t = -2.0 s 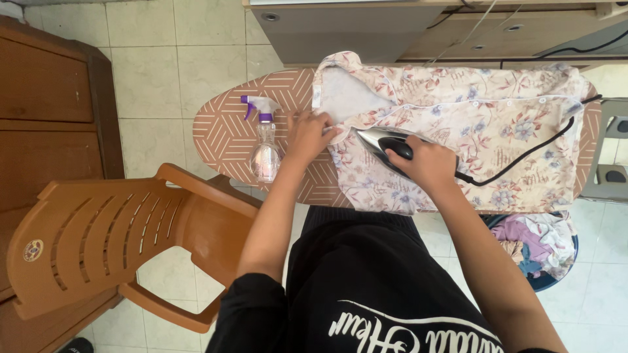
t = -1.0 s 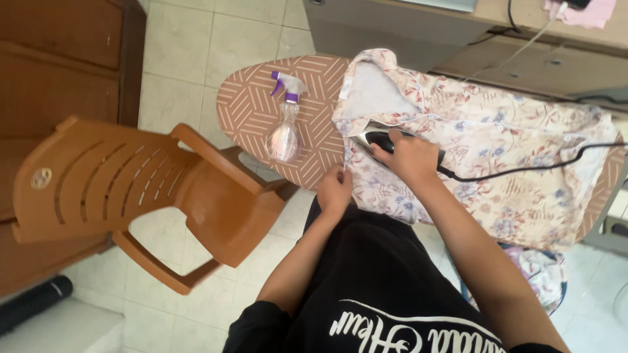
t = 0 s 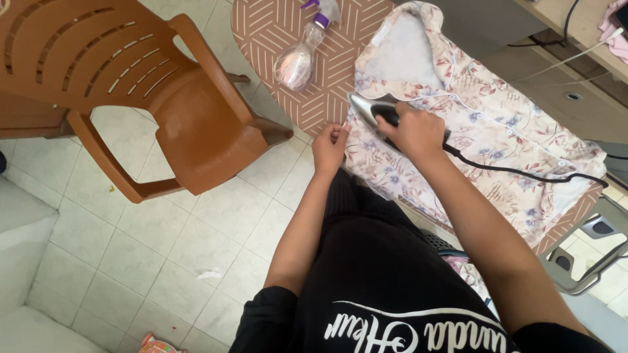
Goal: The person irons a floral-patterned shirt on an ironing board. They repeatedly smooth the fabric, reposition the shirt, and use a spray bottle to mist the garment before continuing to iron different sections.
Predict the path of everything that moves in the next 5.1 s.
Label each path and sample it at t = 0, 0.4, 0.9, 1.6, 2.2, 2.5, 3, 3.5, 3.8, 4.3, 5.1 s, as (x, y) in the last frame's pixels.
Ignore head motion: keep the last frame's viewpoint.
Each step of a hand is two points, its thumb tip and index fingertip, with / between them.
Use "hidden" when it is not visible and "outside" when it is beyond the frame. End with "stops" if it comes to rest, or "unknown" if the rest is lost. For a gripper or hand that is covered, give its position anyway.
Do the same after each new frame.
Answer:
black and silver iron: (394, 123) (384, 107) (379, 123) (413, 169) (439, 192) (459, 196) (458, 201) (455, 190) (476, 154) (463, 130) (485, 155)
floral shirt: (469, 135) (462, 127) (456, 124) (449, 123) stops
left hand: (348, 129)/(343, 132) (349, 137)/(342, 139) (333, 138)/(336, 140) (325, 135)/(326, 137) (370, 166)/(362, 156) (376, 177)/(382, 167) (373, 173)/(378, 169) (371, 172)/(384, 151) (372, 176)/(384, 151) (373, 179)/(382, 154) (392, 166)/(378, 150)
right hand: (378, 121)/(398, 117) (371, 104)/(392, 101) (364, 129)/(383, 119) (396, 167)/(418, 164) (421, 195)/(443, 191) (441, 204)/(463, 200) (438, 208)/(461, 204) (434, 193)/(458, 191) (471, 144)/(490, 151) (458, 119)/(475, 129) (483, 144)/(498, 158)

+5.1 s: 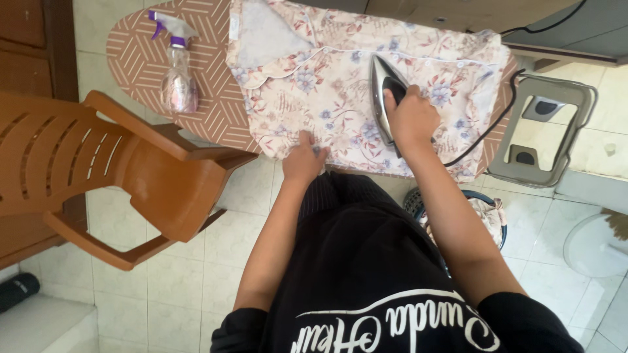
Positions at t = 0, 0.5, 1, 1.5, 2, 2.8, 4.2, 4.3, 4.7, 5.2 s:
black and silver iron: (394, 101) (399, 97) (429, 101) (448, 124) (457, 103) (484, 144) (459, 182) (469, 171) (505, 131) (356, 97)
left hand: (328, 149)/(310, 141) (331, 150)/(310, 138) (333, 151)/(310, 138) (334, 151)/(305, 134) (336, 150)/(303, 129) (335, 150)/(304, 131) (332, 158)/(304, 134) (332, 157)/(304, 135) (328, 155)/(311, 147) (282, 152)/(277, 137)
right hand: (385, 92)/(408, 98) (390, 87)/(411, 94) (421, 89)/(440, 101) (441, 113)/(462, 123) (453, 90)/(470, 103) (480, 138)/(497, 150) (443, 189)/(462, 181) (456, 174)/(476, 175) (503, 119)/(521, 121) (341, 103)/(364, 87)

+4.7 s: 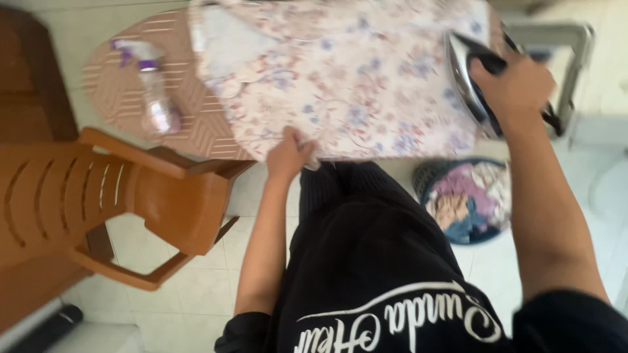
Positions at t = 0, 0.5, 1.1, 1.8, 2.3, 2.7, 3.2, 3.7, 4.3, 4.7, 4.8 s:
black and silver iron: (488, 80) (324, 77) (276, 101) (309, 97) (300, 88) (296, 83) (297, 75) (282, 98) (269, 98) (284, 99) (293, 95)
floral shirt: (348, 76) (348, 76) (348, 76) (348, 76) (359, 71) (362, 70) (364, 66) (364, 72) (366, 74) (358, 71) (360, 70)
left hand: (314, 142)/(296, 137) (265, 149)/(257, 134) (267, 152)/(255, 137) (243, 139)/(242, 135) (231, 85)/(229, 83) (229, 82)/(227, 80) (230, 79)/(226, 77) (230, 72)/(222, 65) (227, 55)/(222, 55) (226, 24)/outside (228, 12)/outside
right hand: (483, 69)/(504, 66) (309, 87)/(330, 65) (263, 107)/(284, 95) (292, 97)/(312, 84) (291, 92)/(312, 81) (283, 84)/(306, 77) (283, 75)/(307, 72) (268, 103)/(290, 95) (255, 106)/(276, 98) (267, 103)/(290, 94) (280, 94)/(304, 87)

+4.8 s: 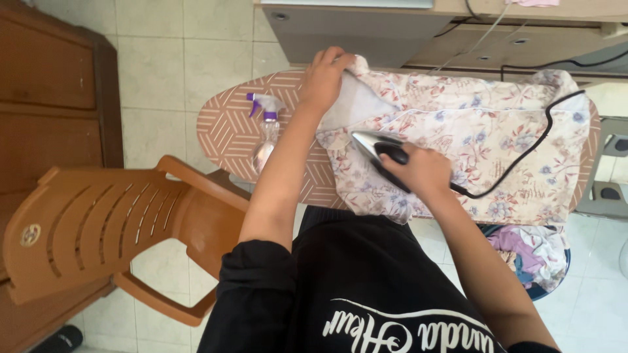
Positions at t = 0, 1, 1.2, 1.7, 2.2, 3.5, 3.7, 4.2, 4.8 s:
black and silver iron: (391, 159) (395, 88) (382, 87) (377, 87) (371, 79) (355, 76) (361, 75) (384, 53) (423, 172)
left hand: (338, 76)/(350, 60) (320, 78)/(320, 69) (318, 77)/(317, 70) (315, 81)/(315, 72) (324, 101)/(316, 84) (323, 100)/(312, 83) (323, 101)/(312, 84) (323, 117)/(311, 92) (347, 164)/(350, 144)
right hand: (382, 158)/(401, 152) (384, 83)/(408, 82) (370, 81)/(395, 80) (365, 85)/(389, 82) (362, 78)/(384, 75) (344, 76)/(366, 68) (347, 71)/(371, 68) (375, 50)/(399, 48) (412, 173)/(431, 166)

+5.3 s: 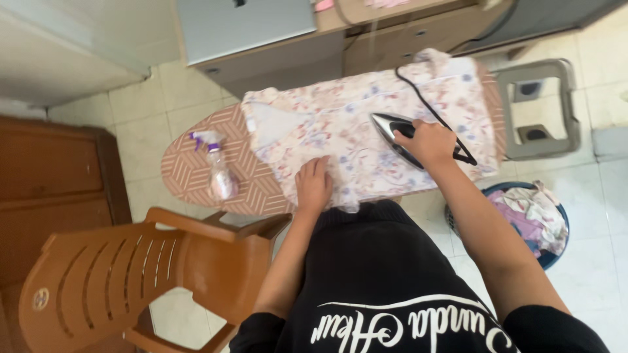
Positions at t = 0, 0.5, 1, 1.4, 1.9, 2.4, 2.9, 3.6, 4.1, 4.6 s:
black and silver iron: (408, 138) (463, 122) (489, 111) (508, 120) (507, 120) (506, 121) (512, 119) (524, 119) stops
floral shirt: (371, 134) (371, 134) (371, 134) (371, 134) (371, 134) (371, 134) (371, 134) (354, 145) (359, 158) (370, 174)
left hand: (327, 176)/(327, 157) (361, 163)/(363, 147) (382, 156)/(387, 140) (387, 155)/(391, 140) (388, 153)/(392, 139) (389, 154)/(393, 140) (364, 159)/(363, 145) (274, 193)/(262, 198) (260, 214)/(265, 207) (277, 246)/(272, 241)
right hand: (394, 134)/(416, 132) (465, 110)/(484, 115) (495, 96)/(511, 103) (518, 102)/(534, 113) (517, 101)/(531, 116) (518, 102)/(532, 117) (525, 105)/(550, 102) (451, 149)/(462, 146) (489, 157)/(488, 165) (500, 204)/(499, 215)

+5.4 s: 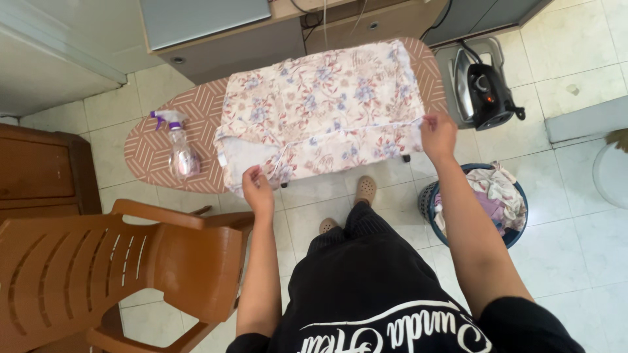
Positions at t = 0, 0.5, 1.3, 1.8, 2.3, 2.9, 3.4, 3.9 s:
floral shirt: (322, 113) (312, 111) (316, 113) (315, 122) (310, 121) (314, 114) (318, 108) (306, 103)
left hand: (261, 175)/(257, 167) (260, 140)/(239, 137) (261, 142)/(248, 146) (270, 131)/(251, 118) (305, 69)/(309, 50) (289, 67)/(290, 59) (287, 55)/(281, 51) (283, 59)/(286, 51)
right hand: (425, 121)/(427, 119) (406, 111)/(414, 113) (414, 111)/(418, 102) (385, 53)/(395, 59) (386, 63)/(389, 72) (408, 45)/(403, 53) (409, 30)/(408, 36) (371, 37)/(378, 22)

